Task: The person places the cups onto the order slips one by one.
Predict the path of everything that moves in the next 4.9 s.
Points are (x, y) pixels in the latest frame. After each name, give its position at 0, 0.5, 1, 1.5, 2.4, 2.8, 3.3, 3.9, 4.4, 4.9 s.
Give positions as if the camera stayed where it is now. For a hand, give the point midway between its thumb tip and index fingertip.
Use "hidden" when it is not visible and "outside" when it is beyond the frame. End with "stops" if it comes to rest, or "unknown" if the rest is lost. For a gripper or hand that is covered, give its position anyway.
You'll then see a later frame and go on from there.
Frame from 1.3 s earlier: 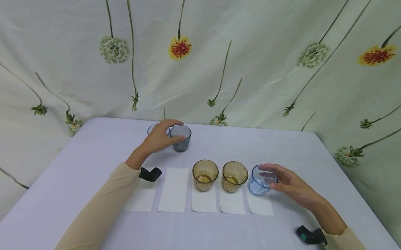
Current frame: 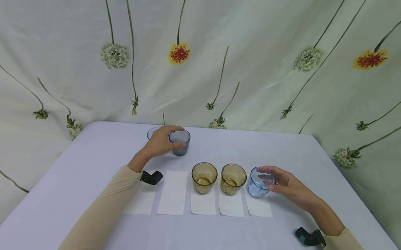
gray glass cup: (180, 142) (180, 142) (179, 141) (178, 142) (176, 147) (175, 150) (173, 155) (174, 163) (173, 167) (175, 171)
left hand: (176, 137) (176, 138) (176, 136) (176, 138) (176, 144) (175, 147) (174, 151) (176, 161) (176, 167) (178, 171)

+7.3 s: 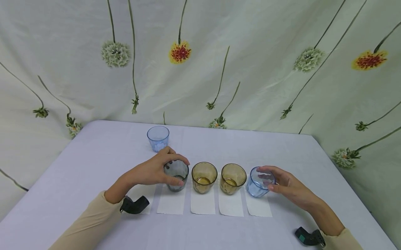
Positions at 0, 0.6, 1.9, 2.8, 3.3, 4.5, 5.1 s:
left hand: (179, 175) (179, 174) (175, 161) (156, 135) (155, 130) (157, 130) (158, 131)

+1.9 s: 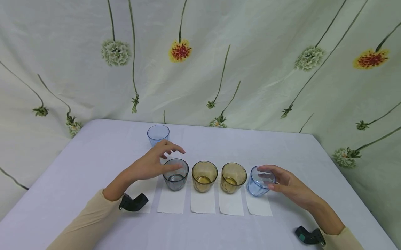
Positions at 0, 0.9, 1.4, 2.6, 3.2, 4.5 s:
left hand: (176, 160) (156, 134) (155, 129) (158, 129) (158, 130) (155, 130)

